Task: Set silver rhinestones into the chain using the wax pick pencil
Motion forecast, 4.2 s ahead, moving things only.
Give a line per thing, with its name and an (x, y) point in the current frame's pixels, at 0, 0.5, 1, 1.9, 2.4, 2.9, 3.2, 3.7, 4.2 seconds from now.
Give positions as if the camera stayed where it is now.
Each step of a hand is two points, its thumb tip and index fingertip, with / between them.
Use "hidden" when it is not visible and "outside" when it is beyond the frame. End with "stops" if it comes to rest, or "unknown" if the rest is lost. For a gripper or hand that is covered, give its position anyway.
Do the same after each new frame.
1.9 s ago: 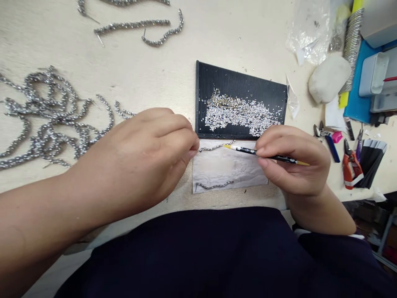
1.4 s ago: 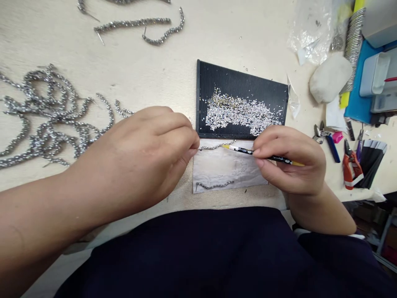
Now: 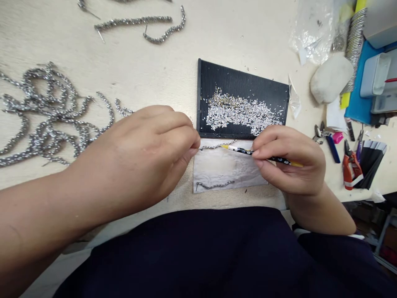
black wax pick pencil with yellow tips: (262, 156) (268, 141) (264, 155) (268, 141) (267, 140) (267, 147) (263, 156) (260, 156) (268, 139)
right hand: (254, 159)/(252, 163) (258, 143)/(258, 145) (253, 159)/(254, 161) (257, 143)/(259, 143) (256, 146)/(259, 145) (255, 151)/(258, 152) (253, 159)/(253, 165) (250, 159)/(250, 162) (258, 142)/(260, 141)

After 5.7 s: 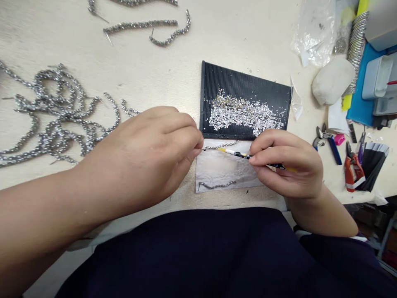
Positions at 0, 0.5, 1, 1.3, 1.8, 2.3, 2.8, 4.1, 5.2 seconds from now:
black wax pick pencil with yellow tips: (259, 160) (270, 141) (260, 157) (257, 158) (258, 160) (268, 141) (257, 159) (267, 142) (256, 161)
right hand: (253, 162)/(250, 169) (260, 142)/(260, 142) (252, 161)/(251, 164) (250, 161)/(248, 165) (251, 162)/(248, 167) (258, 144)/(257, 145) (250, 163)/(249, 166) (257, 146)/(258, 145) (251, 162)/(247, 170)

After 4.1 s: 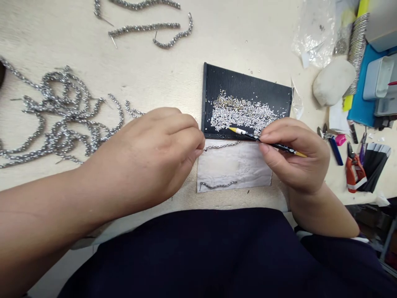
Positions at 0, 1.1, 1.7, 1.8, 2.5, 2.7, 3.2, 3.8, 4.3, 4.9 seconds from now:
black wax pick pencil with yellow tips: (268, 142) (257, 161) (257, 160) (257, 161) (267, 143) (267, 144) (253, 161) (251, 161) (267, 144) (257, 159)
right hand: (258, 146)/(259, 145) (252, 162)/(248, 170) (252, 161)/(248, 168) (251, 162)/(246, 169) (259, 144)/(257, 147) (259, 147)/(258, 149) (248, 162)/(244, 167) (245, 162)/(241, 169) (258, 147)/(258, 147) (250, 162)/(248, 165)

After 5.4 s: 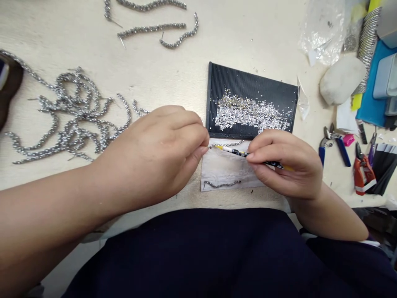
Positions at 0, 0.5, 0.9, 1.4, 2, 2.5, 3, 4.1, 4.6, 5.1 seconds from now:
black wax pick pencil with yellow tips: (255, 158) (263, 146) (263, 147) (257, 157) (257, 155) (258, 158) (256, 159) (255, 158) (260, 160) (266, 157)
left hand: (204, 143)/(199, 149) (205, 144)/(200, 150) (206, 143)/(200, 149) (205, 144)/(202, 148) (203, 143)/(201, 148) (201, 142)/(199, 147) (203, 142)/(201, 147) (202, 143)/(200, 147) (200, 141)/(198, 148) (200, 142)/(191, 146)
right hand: (250, 160)/(246, 164) (256, 151)/(255, 152) (255, 152)/(253, 153) (248, 162)/(248, 166) (248, 162)/(247, 162) (248, 162)/(248, 168) (245, 163)/(245, 169) (245, 162)/(245, 168) (250, 164)/(251, 172) (254, 160)/(254, 163)

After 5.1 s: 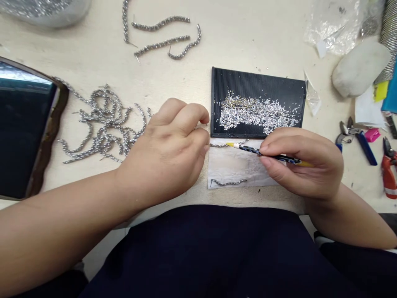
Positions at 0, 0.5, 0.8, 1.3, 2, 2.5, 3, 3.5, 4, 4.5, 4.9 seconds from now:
black wax pick pencil with yellow tips: (270, 155) (274, 142) (273, 141) (262, 156) (260, 155) (257, 157) (270, 144) (267, 149) (255, 158) stops
right hand: (258, 158)/(257, 161) (263, 144)/(261, 147) (262, 143)/(262, 145) (252, 160)/(250, 163) (250, 161)/(248, 162) (247, 162)/(245, 165) (259, 147)/(259, 147) (257, 153)/(255, 152) (249, 163)/(245, 168) stops

